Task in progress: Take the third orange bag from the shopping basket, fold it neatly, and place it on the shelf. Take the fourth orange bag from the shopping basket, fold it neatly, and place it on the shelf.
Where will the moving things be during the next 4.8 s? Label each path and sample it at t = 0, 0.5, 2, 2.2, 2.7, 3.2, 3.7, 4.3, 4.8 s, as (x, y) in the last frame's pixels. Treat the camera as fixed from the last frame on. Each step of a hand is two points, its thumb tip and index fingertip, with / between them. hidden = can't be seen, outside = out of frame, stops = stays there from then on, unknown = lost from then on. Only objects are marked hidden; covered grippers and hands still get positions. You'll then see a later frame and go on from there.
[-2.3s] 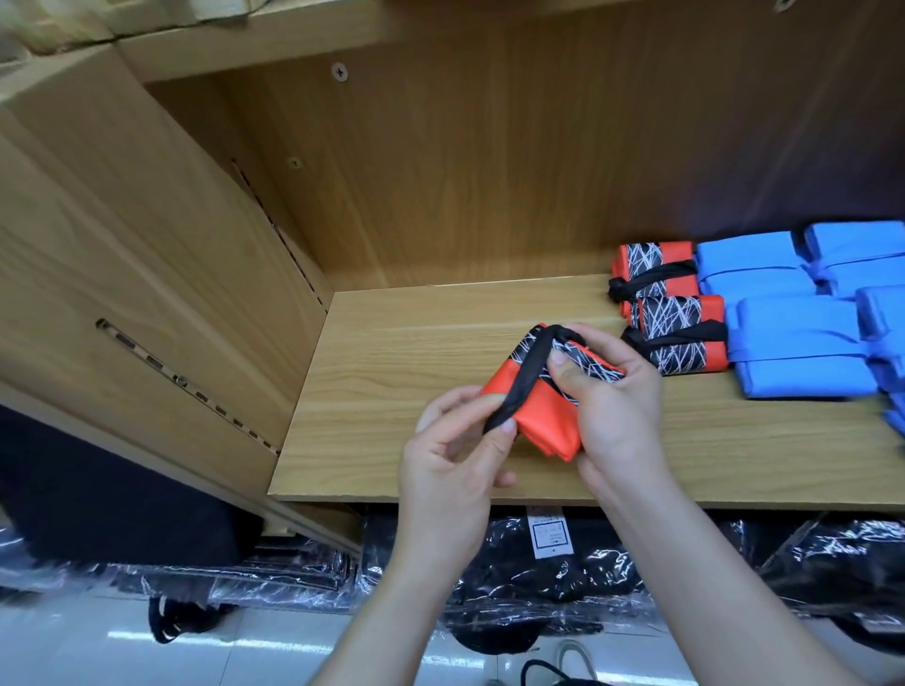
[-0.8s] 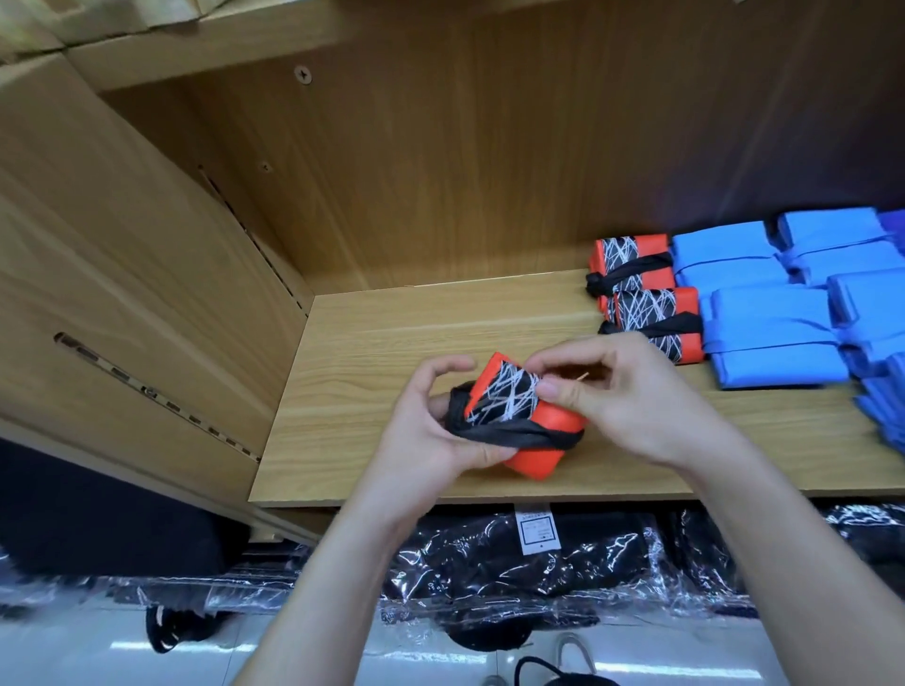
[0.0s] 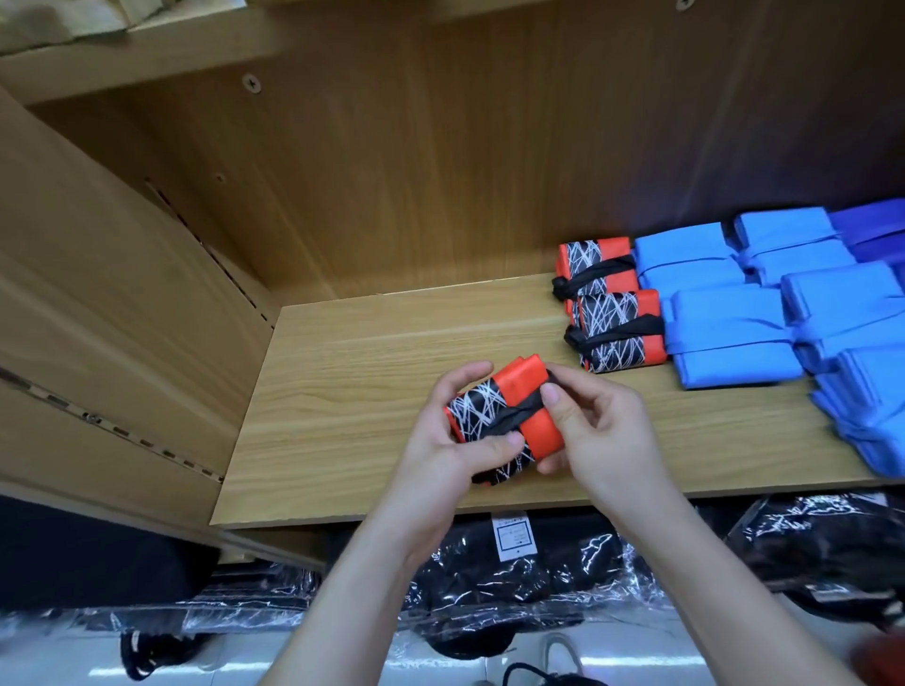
orange bag with black handles: (505, 417) (628, 417) (666, 397) stops
left hand: (522, 445)/(499, 371) (610, 388)/(601, 376) (690, 465)/(728, 473) (868, 570)/outside outside outside outside outside outside
right hand: (541, 385)/(529, 364) (653, 392)/(647, 399) outside outside unknown

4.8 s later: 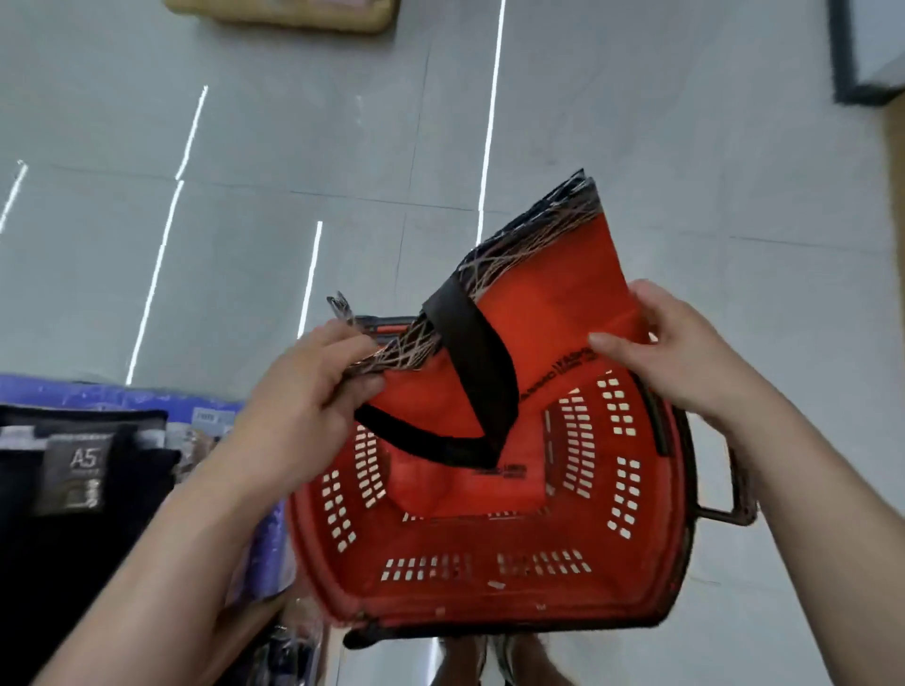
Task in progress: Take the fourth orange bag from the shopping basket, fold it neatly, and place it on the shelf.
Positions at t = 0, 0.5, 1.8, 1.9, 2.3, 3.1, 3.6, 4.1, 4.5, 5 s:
orange bag with black handles: (502, 339) outside hidden hidden hidden hidden hidden hidden hidden hidden

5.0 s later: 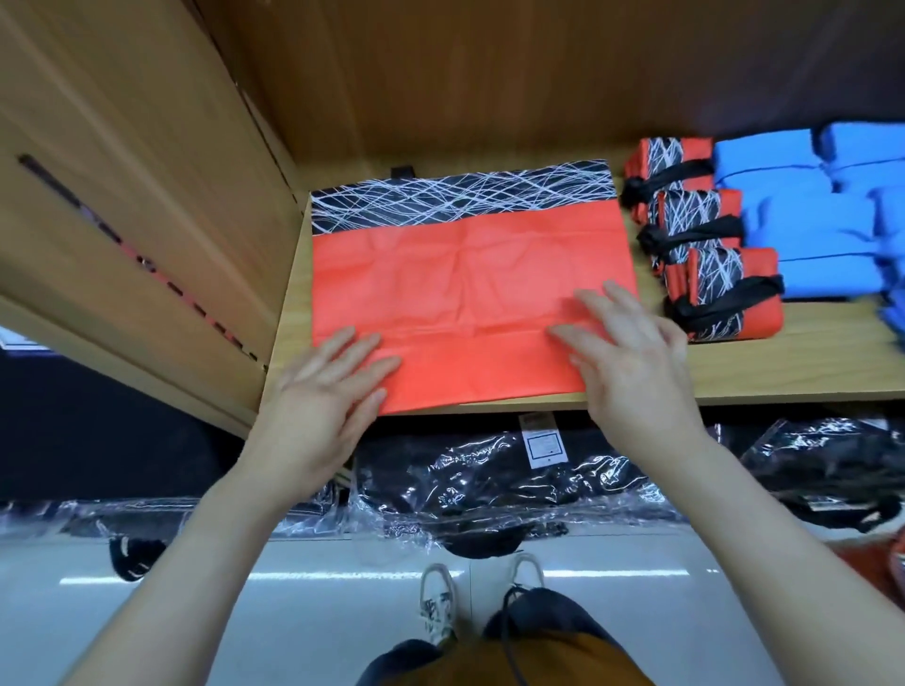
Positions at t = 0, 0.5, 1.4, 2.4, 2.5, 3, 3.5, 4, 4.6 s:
orange bag with black handles: (471, 290) (482, 310) (476, 329) (473, 347) (471, 348) (472, 365) (413, 263) (506, 335) (508, 285)
left hand: (388, 395)/(398, 359) (334, 422)/(364, 379) (346, 365)/(308, 315) (337, 340)/(287, 308) (342, 342)/(290, 291) (342, 441)/(387, 366) (296, 364)/(310, 319) (474, 494)/(491, 352) (487, 329)/(452, 373)
right hand: (579, 364)/(554, 331) (613, 415)/(578, 377) (615, 341)/(612, 317) (600, 336)/(638, 285) (596, 332)/(619, 288) (552, 398)/(579, 346) (571, 180)/(532, 130) (525, 389)/(482, 344) (530, 301)/(543, 302)

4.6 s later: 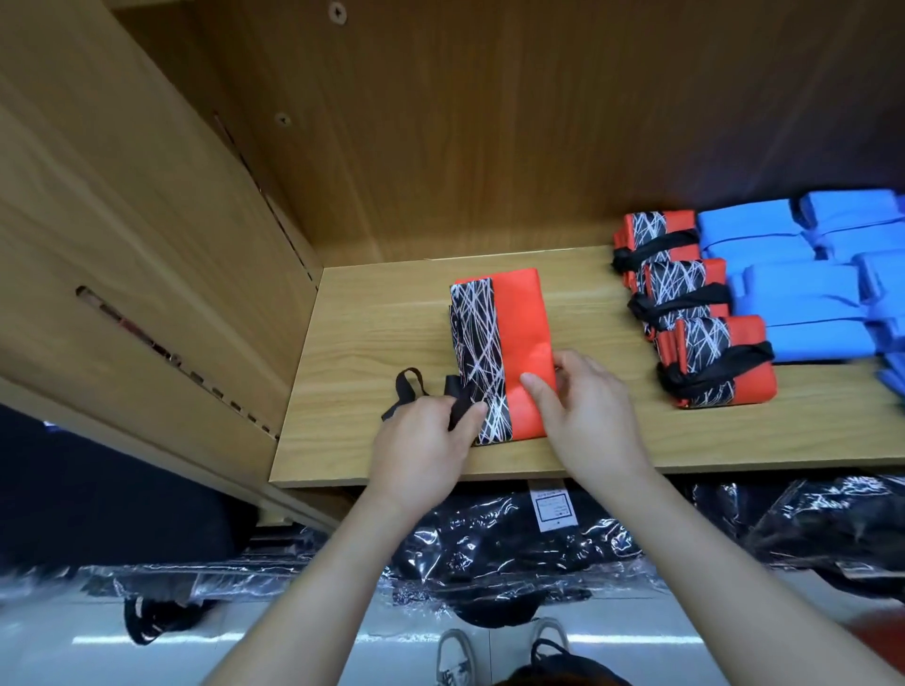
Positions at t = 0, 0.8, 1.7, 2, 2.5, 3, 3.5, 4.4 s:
orange bag with black handles: (502, 356) (501, 357) (496, 347) (500, 369) (497, 366) (491, 375) (501, 381) (486, 376)
left hand: (484, 399)/(451, 442) (366, 385)/(331, 396) (486, 403)/(533, 398) (521, 448)/(504, 392) (450, 424)/(495, 377) (479, 387)/(451, 343) (443, 400)/(471, 380) (477, 371)/(436, 349)
right hand: (524, 371)/(538, 370) (546, 347)/(560, 351) (536, 361)/(543, 353) (530, 367)/(526, 360) (513, 428)/(489, 380) (517, 366)/(518, 372) (528, 411)/(523, 376) (502, 361)/(519, 347)

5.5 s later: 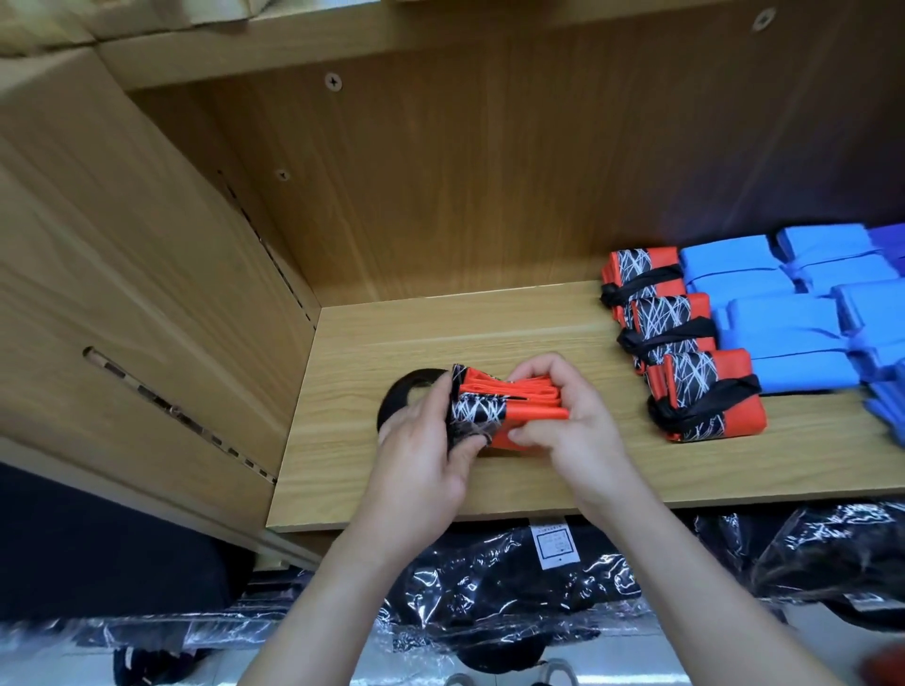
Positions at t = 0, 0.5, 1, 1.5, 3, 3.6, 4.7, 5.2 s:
orange bag with black handles: (505, 410) (512, 419) (517, 434) (552, 416) (577, 392) (549, 415) (598, 433) (545, 414)
left hand: (480, 433)/(452, 364) (507, 436)/(485, 380) (517, 440)/(497, 413) (463, 489)/(463, 413) (496, 395)/(512, 372) (407, 345)/(375, 233) (464, 512)/(445, 514) (431, 395)/(444, 324)
right hand: (504, 435)/(506, 388) (531, 424)/(508, 379) (482, 444)/(510, 424) (533, 414)/(546, 401) (603, 396)/(581, 378) (541, 419)/(468, 379) (593, 416)/(536, 426) (532, 429)/(455, 346)

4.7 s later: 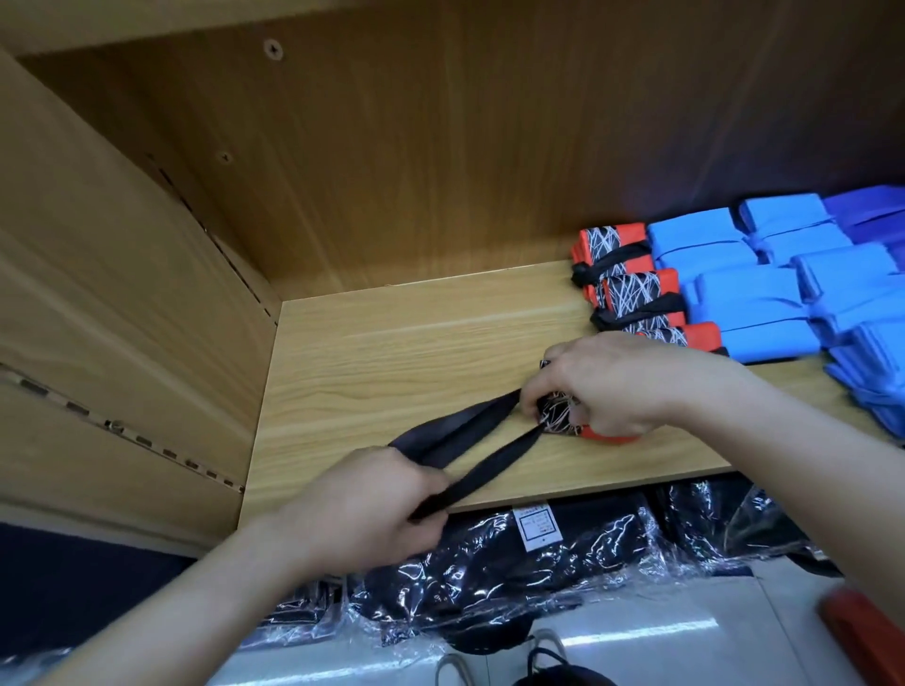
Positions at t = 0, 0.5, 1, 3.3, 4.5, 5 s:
orange bag with black handles: (577, 416) (524, 403) (511, 423) (512, 417) (541, 439) (552, 466)
left hand: (446, 507)/(426, 510) (403, 392)/(412, 313) (393, 317)/(426, 316) (395, 375)/(434, 305) (404, 393)/(399, 418) unknown
right hand: (571, 399)/(514, 412) (511, 417)/(426, 337) (502, 401)/(409, 381) (489, 435)/(433, 302) (516, 445)/(472, 385) (535, 467)/(472, 392)

